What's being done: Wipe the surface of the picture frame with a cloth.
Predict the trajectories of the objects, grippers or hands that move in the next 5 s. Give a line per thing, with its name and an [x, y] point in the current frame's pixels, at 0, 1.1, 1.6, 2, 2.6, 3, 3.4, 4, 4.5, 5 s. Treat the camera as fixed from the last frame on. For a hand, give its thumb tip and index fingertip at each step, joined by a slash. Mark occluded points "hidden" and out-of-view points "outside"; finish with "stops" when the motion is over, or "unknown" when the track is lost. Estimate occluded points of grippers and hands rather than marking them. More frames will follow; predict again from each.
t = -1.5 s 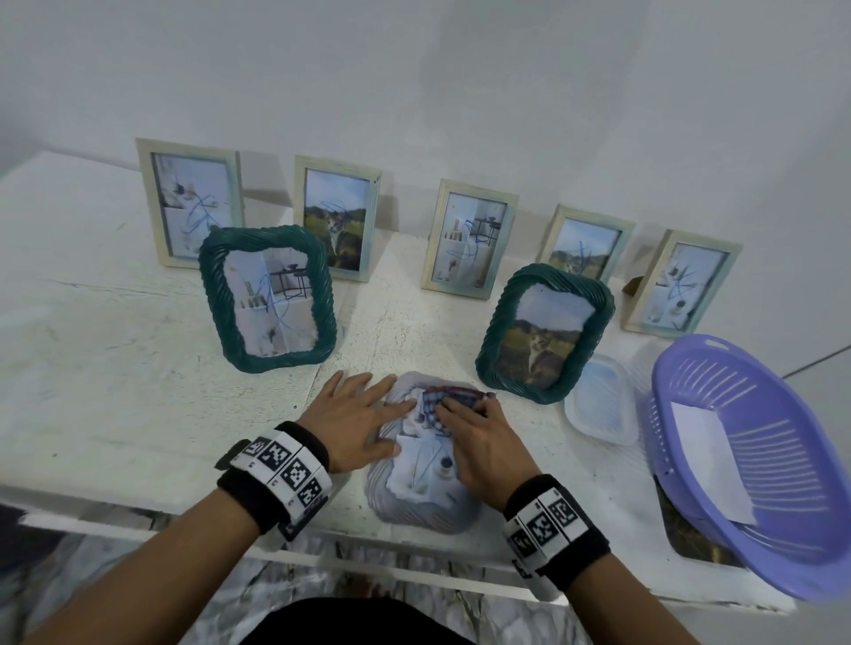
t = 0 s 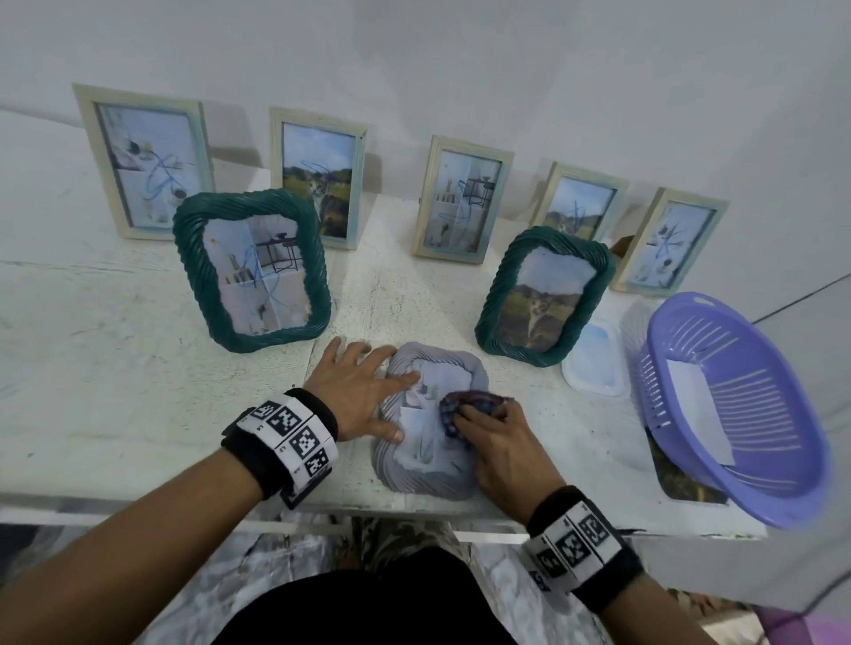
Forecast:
blue checkered cloth: [468, 407] [446, 399] [437, 408] [442, 385] [440, 376] [427, 378] [421, 401] [433, 446] [434, 437] [490, 438]
left hand: [407, 433]/[417, 368] [406, 441]/[416, 369] [398, 466]/[415, 371] [397, 465]/[415, 371] [397, 468]/[410, 361] [397, 469]/[411, 362] [398, 468]/[409, 354] stops
right hand: [484, 446]/[457, 427] [453, 436]/[434, 422] [445, 457]/[423, 434] [457, 430]/[448, 398] [456, 432]/[439, 395] [449, 428]/[432, 392] [438, 438]/[422, 421] [451, 459]/[429, 453] [453, 457]/[434, 447] [523, 456]/[487, 438]

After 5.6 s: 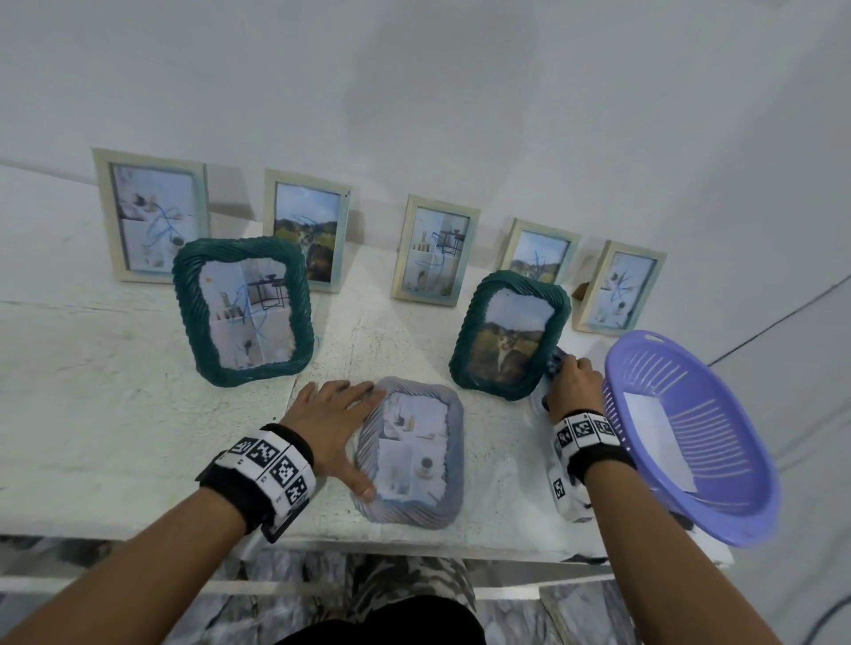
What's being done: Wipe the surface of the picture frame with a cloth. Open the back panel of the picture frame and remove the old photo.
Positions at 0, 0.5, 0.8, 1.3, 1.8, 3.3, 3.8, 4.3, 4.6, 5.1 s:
gray woven-edge picture frame: [411, 451] [411, 450] [410, 448] [391, 405] [378, 394] [397, 313] stops
blue checkered cloth: [555, 364] [569, 393] stops
green woven-edge picture frame: [245, 310] [245, 310] [245, 310] [245, 310] [245, 310] [245, 310] [247, 310] [311, 353] [371, 412] [380, 419]
old photo of a room with a chair: [247, 313] [247, 313] [247, 313] [247, 313] [247, 313] [247, 313] [251, 313] [312, 354] [371, 409] [375, 393]
left hand: [375, 496]/[383, 386] [377, 494]/[374, 401] [390, 472]/[381, 423] [392, 397]/[394, 375] [394, 411]/[357, 346] [368, 324]/[354, 294] [217, 313]/[167, 277] [267, 339]/[241, 289] [356, 403]/[322, 337] [420, 438]/[357, 338]
right hand: [554, 392]/[565, 367] [465, 440]/[466, 424] [459, 447]/[461, 467] [401, 435]/[402, 410] [442, 407]/[434, 398] [445, 276]/[443, 275] [303, 295]/[312, 263] [370, 328]/[362, 319] [428, 389]/[419, 371] [432, 396]/[393, 393]

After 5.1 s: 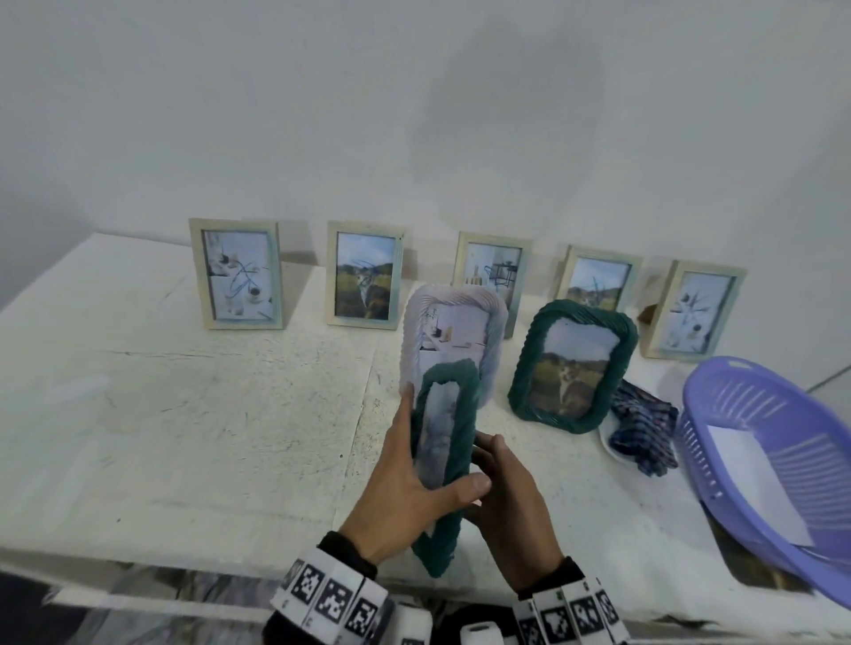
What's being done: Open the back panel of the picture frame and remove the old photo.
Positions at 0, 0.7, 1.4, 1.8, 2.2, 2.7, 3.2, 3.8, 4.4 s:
green woven-edge picture frame: [443, 459] [440, 488] [445, 500] stops
brown cardboard back panel: hidden [441, 493] [448, 506] stops
left hand: [487, 484]/[419, 380] [394, 467]/[394, 471] [393, 481]/[390, 470] [393, 479]/[389, 468] [413, 421]/[396, 430] [411, 436]/[398, 435] [446, 534]/[400, 438] [445, 534]/[400, 438] [406, 541]/[403, 467]
right hand: [495, 437]/[455, 432] [502, 477]/[489, 473] [500, 476]/[483, 463] [501, 477]/[490, 465] [450, 532]/[450, 488] [450, 540]/[453, 505] [505, 565]/[481, 563] [481, 550]/[463, 524] [479, 557]/[460, 532]

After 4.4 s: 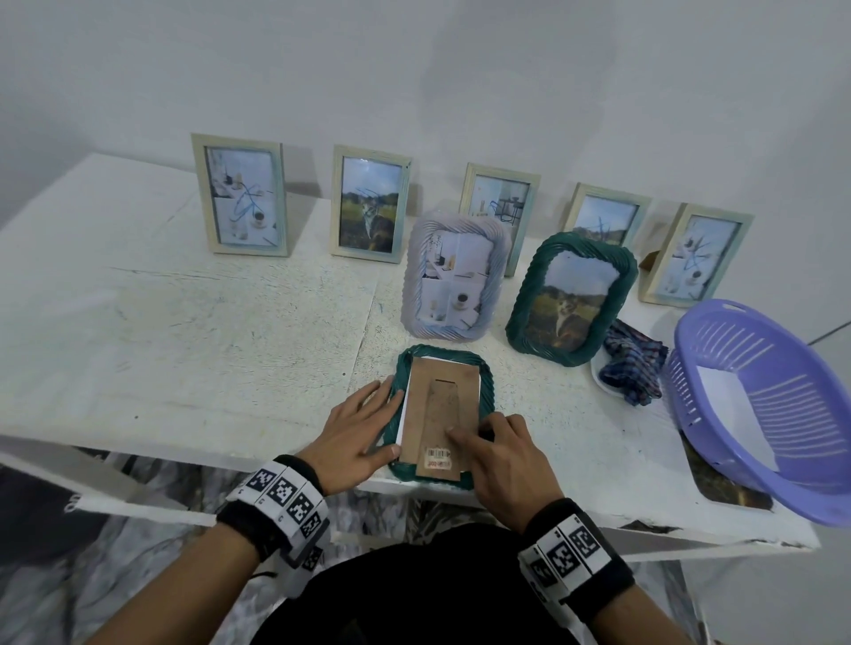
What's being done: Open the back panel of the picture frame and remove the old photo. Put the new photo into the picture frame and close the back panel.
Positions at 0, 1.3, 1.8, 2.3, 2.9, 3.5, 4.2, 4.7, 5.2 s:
brown cardboard back panel: [441, 418] [530, 413] [566, 404] [539, 425] [550, 430] stops
old photo of a room with a chair: hidden [445, 408] [445, 408] [445, 408] [446, 404] [465, 377] [594, 405] [718, 519] [752, 529]
left hand: [403, 446]/[402, 386] [402, 446]/[408, 400] [402, 448]/[408, 401] [403, 446]/[408, 400] [402, 446]/[407, 399] [401, 445]/[408, 405] [401, 448]/[418, 410] [622, 439]/[628, 401] [733, 439]/[723, 421]
right hand: [469, 463]/[453, 444] [549, 423]/[547, 416] [591, 411]/[584, 413] [524, 440]/[540, 425] [441, 461]/[445, 444] [483, 420]/[475, 402] [621, 447]/[639, 397] [768, 576]/[760, 549] [791, 609]/[775, 573]

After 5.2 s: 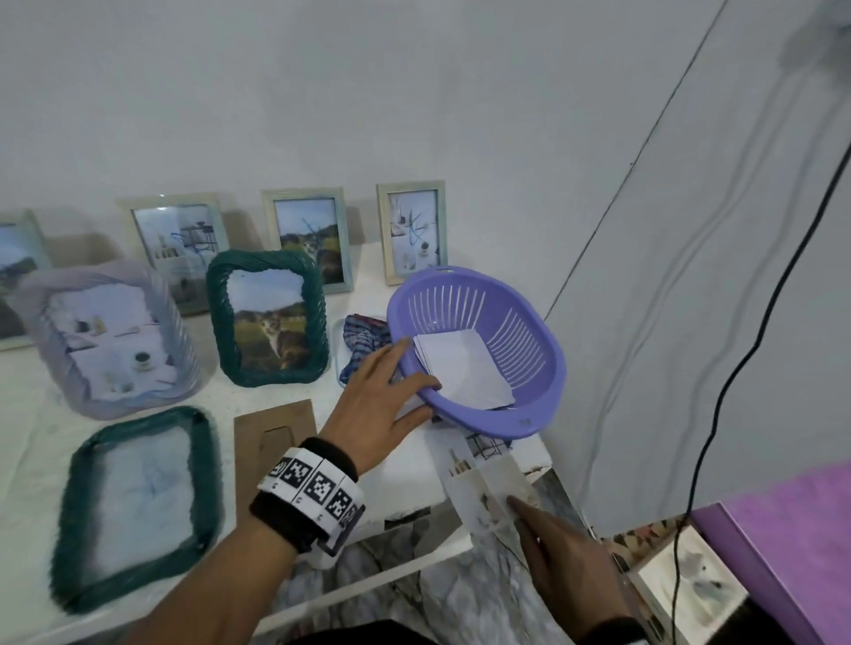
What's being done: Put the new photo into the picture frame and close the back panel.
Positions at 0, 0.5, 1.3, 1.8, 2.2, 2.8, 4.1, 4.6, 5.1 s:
brown cardboard back panel: [274, 455] [274, 455] [274, 455] [274, 455] [274, 455] [274, 455] [264, 466] [267, 468] [134, 498]
old photo of a room with a chair: [481, 479] hidden hidden [451, 449] stops
new photo with white back: [463, 368] [463, 368] [461, 382] [455, 311] [154, 451] [107, 485] [128, 500] [128, 500] hidden
left hand: [428, 407]/[431, 388] [436, 426]/[436, 406] [442, 435]/[436, 406] [359, 419]/[368, 383] [133, 461]/[154, 429] [76, 491]/[77, 471] [81, 520]/[80, 488] [74, 530]/[88, 499] [80, 530]/[96, 496]
right hand: [519, 541]/[506, 512] [538, 460]/[533, 464] [441, 357]/[438, 334] [454, 271]/[433, 269] [187, 380]/[160, 371] [158, 458]/[168, 444] [231, 472]/[279, 439] [243, 478]/[292, 460] [99, 506]/[168, 447]

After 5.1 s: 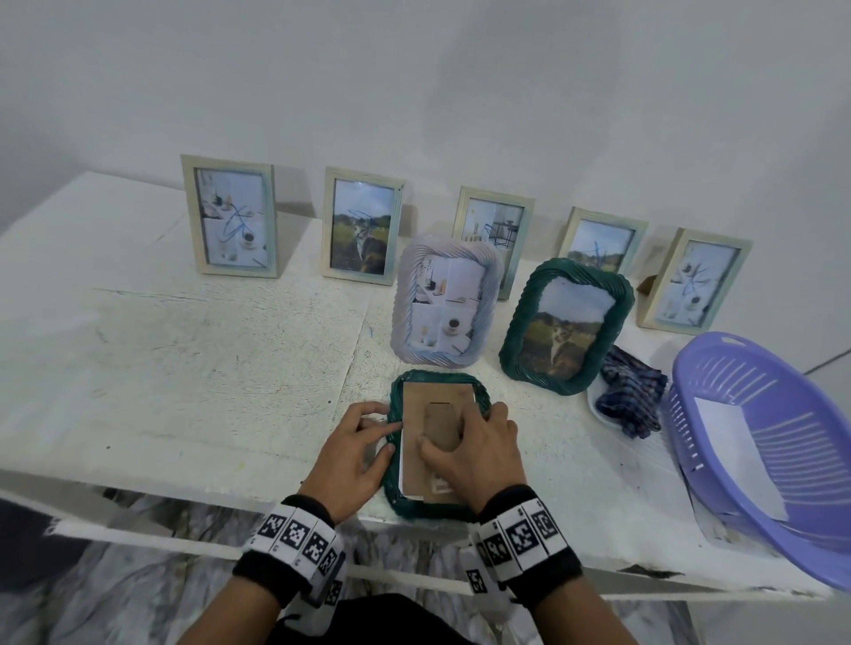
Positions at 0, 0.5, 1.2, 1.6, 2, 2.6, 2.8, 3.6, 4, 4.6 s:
left hand: [391, 447]/[404, 425] [391, 447]/[405, 426] [439, 481]/[454, 455] [438, 484]/[452, 459] [438, 483]/[453, 458] [431, 469]/[446, 441] [388, 458]/[399, 451] [383, 503]/[395, 491] [384, 511]/[406, 492] [387, 484]/[402, 472]
right hand: [420, 437]/[461, 408] [418, 443]/[462, 398] [495, 492]/[482, 485] [495, 515]/[486, 501] [484, 507]/[487, 506] [467, 504]/[472, 481] [438, 524]/[437, 482] [435, 523]/[435, 486] [436, 523]/[435, 488] [439, 508]/[443, 459]

